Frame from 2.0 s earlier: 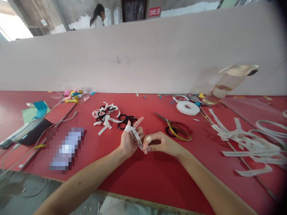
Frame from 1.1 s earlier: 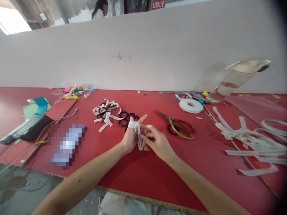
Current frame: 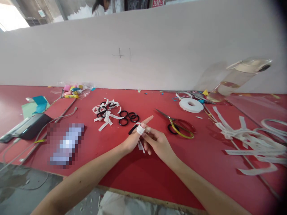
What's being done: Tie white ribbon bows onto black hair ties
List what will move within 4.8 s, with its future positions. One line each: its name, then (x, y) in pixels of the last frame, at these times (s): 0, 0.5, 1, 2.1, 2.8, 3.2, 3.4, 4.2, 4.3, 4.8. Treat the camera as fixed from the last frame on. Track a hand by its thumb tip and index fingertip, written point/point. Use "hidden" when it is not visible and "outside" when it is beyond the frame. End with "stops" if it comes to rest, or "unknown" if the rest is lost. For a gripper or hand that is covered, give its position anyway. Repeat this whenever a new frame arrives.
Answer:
black hair tie: (133, 129) (134, 131) (128, 122) (131, 130) (132, 131) (132, 131) (132, 130) (130, 127) (130, 127) (132, 129)
left hand: (144, 123)/(153, 121) (148, 127)/(153, 121) (136, 116)/(149, 114) (142, 120)/(152, 119) (141, 118)/(157, 123) (143, 120)/(158, 126) (143, 118)/(158, 126) (140, 117)/(152, 120) (140, 117)/(152, 121) (143, 118)/(150, 134)
right hand: (141, 132)/(141, 137) (138, 135)/(140, 139) (140, 137)/(144, 141) (144, 134)/(145, 138) (148, 134)/(148, 140) (148, 133)/(148, 138) (148, 134)/(147, 138) (143, 133)/(141, 134) (143, 133)/(142, 136) (148, 132)/(148, 137)

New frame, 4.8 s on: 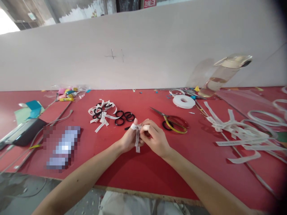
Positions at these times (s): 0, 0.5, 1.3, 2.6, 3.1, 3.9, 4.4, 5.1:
white printed ribbon: (137, 131) (139, 132) (138, 131) (139, 132) (137, 128) (134, 126) (135, 128) (136, 129)
black hair tie: (127, 128) (129, 127) (130, 129) (130, 127) (130, 124) (127, 117) (128, 123) (128, 120)
left hand: (137, 117)/(145, 132) (138, 119)/(141, 133) (139, 120)/(143, 136) (138, 119)/(143, 139) (139, 118)/(140, 133) (134, 114)/(147, 122) (137, 116)/(148, 118) (141, 121)/(143, 113)
right hand: (143, 130)/(142, 135) (142, 129)/(147, 129) (142, 128)/(144, 125) (143, 128)/(143, 126) (141, 130)/(143, 124) (142, 128)/(143, 130) (142, 131)/(141, 133) (144, 135)/(144, 140)

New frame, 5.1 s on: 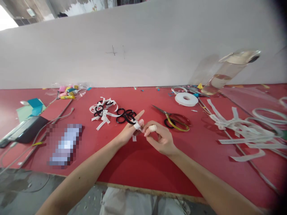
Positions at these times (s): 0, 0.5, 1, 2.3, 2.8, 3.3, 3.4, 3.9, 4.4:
white printed ribbon: (137, 127) (137, 128) (142, 133) (137, 130) (137, 131) (138, 132) (136, 131) (139, 131) (135, 126)
black hair tie: (129, 118) (128, 121) (133, 126) (144, 131) (147, 130) (149, 130) (148, 130) (147, 131) (142, 120)
left hand: (142, 119)/(144, 111) (142, 118)/(145, 112) (153, 135)/(153, 126) (142, 122)/(150, 118) (141, 120)/(152, 120) (143, 121)/(151, 132) (141, 118)/(147, 133) (141, 119)/(145, 134) (143, 123)/(146, 113)
right hand: (146, 133)/(146, 138) (140, 131)/(141, 127) (148, 128)/(147, 123) (147, 131)/(140, 130) (144, 132)/(141, 128) (143, 131)/(142, 131) (142, 132)/(142, 132) (144, 130)/(142, 129) (141, 129)/(139, 136)

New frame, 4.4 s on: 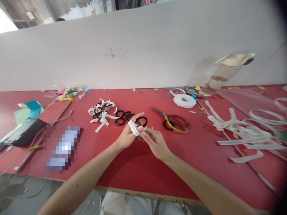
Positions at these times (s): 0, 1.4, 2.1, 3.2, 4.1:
white printed ribbon: (134, 128) (126, 120) (134, 126) (133, 125) (135, 128)
right hand: (141, 131)/(138, 138) (137, 134)/(140, 140) (136, 137)/(136, 138) (136, 135)/(140, 141) (135, 134)/(136, 135)

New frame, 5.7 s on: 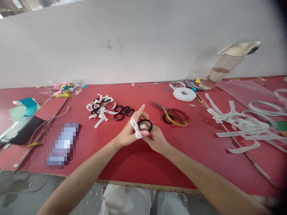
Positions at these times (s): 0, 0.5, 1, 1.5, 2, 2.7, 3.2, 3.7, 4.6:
white printed ribbon: (136, 128) (136, 129) (137, 128) (138, 126) (139, 126) (139, 126) (139, 125) (149, 116) (147, 120)
black hair tie: (145, 126) (144, 126) (145, 125) (146, 123) (147, 123) (146, 124) (146, 122) (153, 111) (148, 112)
left hand: (149, 132)/(148, 106) (149, 137)/(151, 109) (150, 138)/(153, 115) (150, 132)/(152, 115) (150, 131)/(149, 112) (151, 132)/(153, 120) (150, 128)/(148, 115) (147, 125)/(149, 120) (144, 119)/(144, 122)
right hand: (136, 132)/(138, 134) (137, 133)/(136, 134) (138, 131)/(137, 133) (140, 128)/(139, 130) (141, 128)/(140, 129) (143, 128)/(140, 127) (143, 127)/(141, 127) (146, 117)/(146, 118) (146, 119)/(144, 125)

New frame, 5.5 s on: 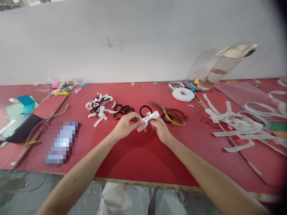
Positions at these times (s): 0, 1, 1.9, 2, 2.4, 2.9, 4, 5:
left hand: (145, 122)/(142, 123) (142, 119)/(141, 120) (140, 120)/(143, 121) (140, 119)/(142, 120) (140, 118)/(142, 118) (141, 119)/(142, 116) (141, 116)/(139, 117) (139, 116)/(139, 117)
right hand: (147, 119)/(145, 122) (145, 119)/(143, 122) (149, 112)/(149, 114) stops

